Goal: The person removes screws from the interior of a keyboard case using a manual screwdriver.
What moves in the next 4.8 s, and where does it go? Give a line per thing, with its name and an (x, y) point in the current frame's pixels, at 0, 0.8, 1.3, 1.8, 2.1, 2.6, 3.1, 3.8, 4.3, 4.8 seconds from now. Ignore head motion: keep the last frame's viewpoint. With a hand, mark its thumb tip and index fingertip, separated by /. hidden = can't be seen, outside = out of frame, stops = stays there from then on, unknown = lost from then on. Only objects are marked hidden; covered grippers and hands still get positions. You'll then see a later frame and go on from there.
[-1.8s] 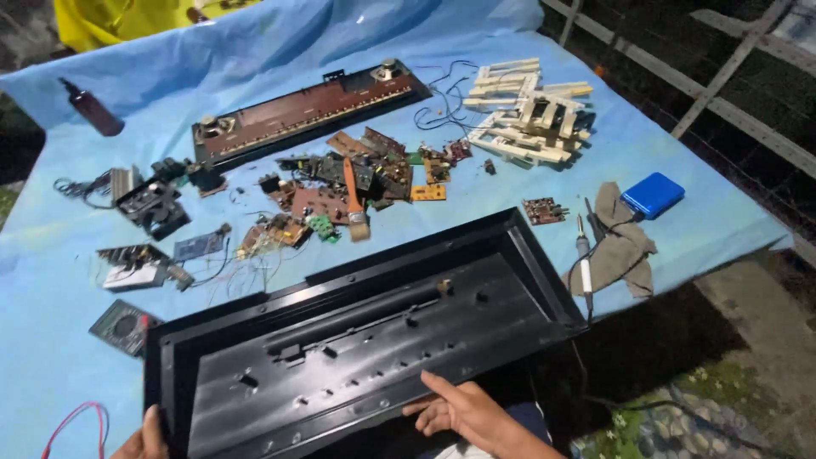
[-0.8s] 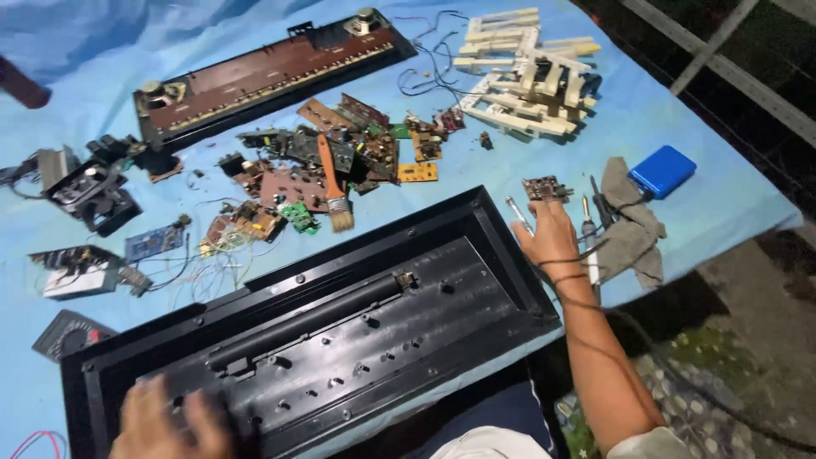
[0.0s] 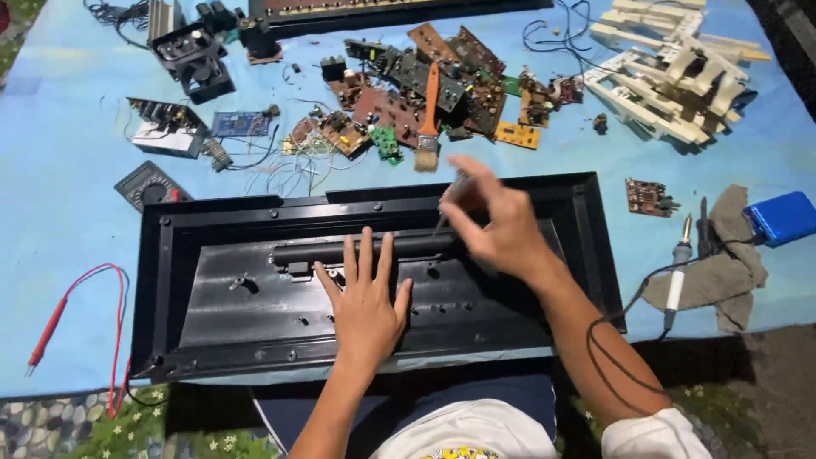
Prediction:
slim clear-handled screwdriver: (450, 204) (447, 226) (446, 229) (449, 228) (448, 232) (440, 233) (440, 238) (442, 234) (436, 242) (452, 257)
right hand: (449, 204)/(455, 157) (446, 228)/(440, 198) (447, 230)/(442, 202) (447, 231)/(443, 203) (444, 234)/(440, 203) (440, 233)/(433, 207) (442, 228)/(430, 209) (444, 236)/(447, 220) (444, 223)/(451, 222) (442, 277)/(443, 247)

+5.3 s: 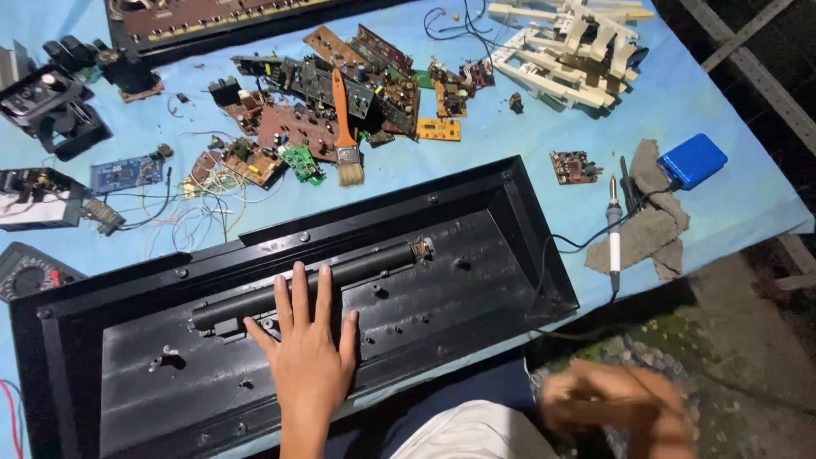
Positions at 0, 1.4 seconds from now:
right hand: (538, 405)/(539, 425) (523, 228)/(515, 205)

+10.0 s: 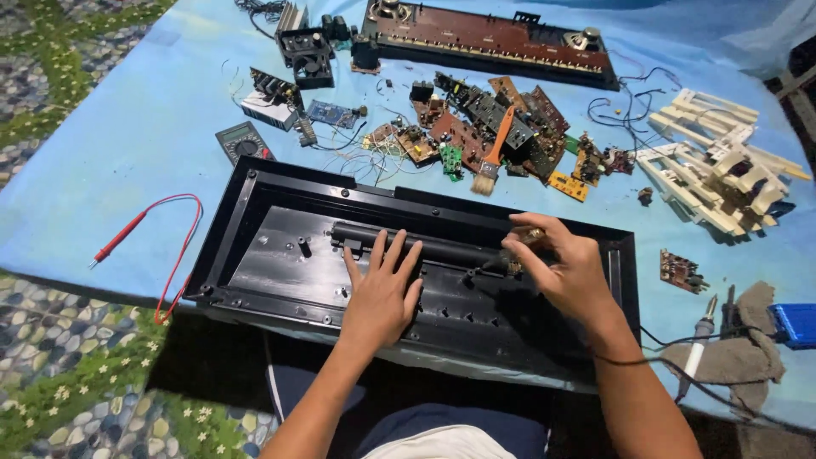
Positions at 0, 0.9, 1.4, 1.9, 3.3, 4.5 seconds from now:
slim clear-handled screwdriver: (507, 247) (502, 252) (503, 254) (503, 254) (493, 251) (487, 263)
right hand: (511, 242)/(511, 218) (503, 243)/(503, 223) (503, 244)/(505, 226) (505, 241)/(509, 223) (497, 245)/(507, 238) (491, 246)/(502, 237)

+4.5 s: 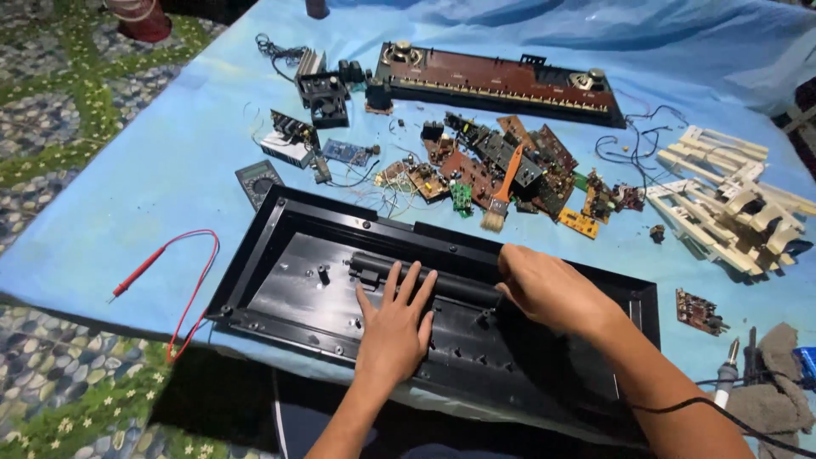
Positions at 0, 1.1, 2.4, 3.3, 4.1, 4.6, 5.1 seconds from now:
slim clear-handled screwdriver: (500, 301) (503, 297) outside (516, 291) (521, 294) (521, 294) (546, 280)
right hand: (503, 284)/(515, 276) (506, 285)/(517, 278) outside (511, 275)/(525, 287) (521, 273)/(532, 287) (521, 275)/(532, 287) (539, 284)/(527, 283)

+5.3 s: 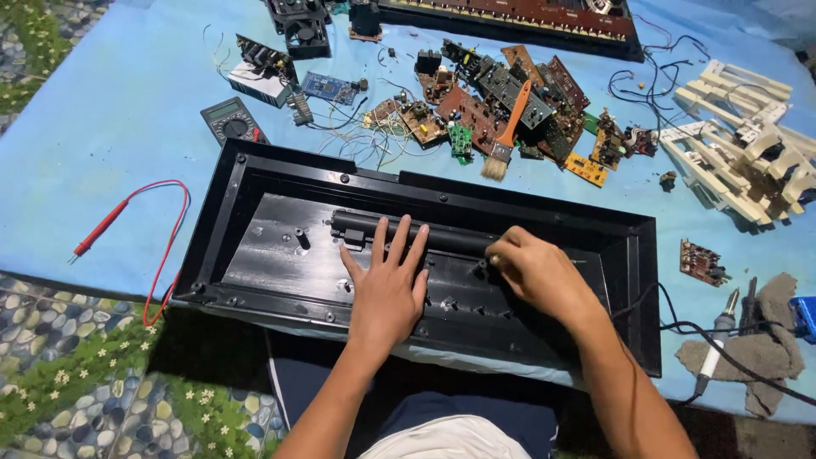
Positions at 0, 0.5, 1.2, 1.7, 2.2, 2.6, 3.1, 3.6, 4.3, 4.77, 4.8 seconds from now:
slim clear-handled screwdriver: (529, 261) (533, 253) (556, 229) (523, 243) (522, 239) (521, 240) (515, 236) (506, 245) (503, 246) (496, 246) (495, 246)
right hand: (503, 265)/(497, 259) (498, 249)/(500, 252) (542, 218)/(541, 209) (520, 227)/(527, 208) (518, 225)/(525, 206) (518, 223)/(526, 204) (511, 224)/(528, 196) (518, 234)/(518, 216) (510, 246)/(517, 228) (505, 242)/(511, 227) (500, 240)/(514, 226)

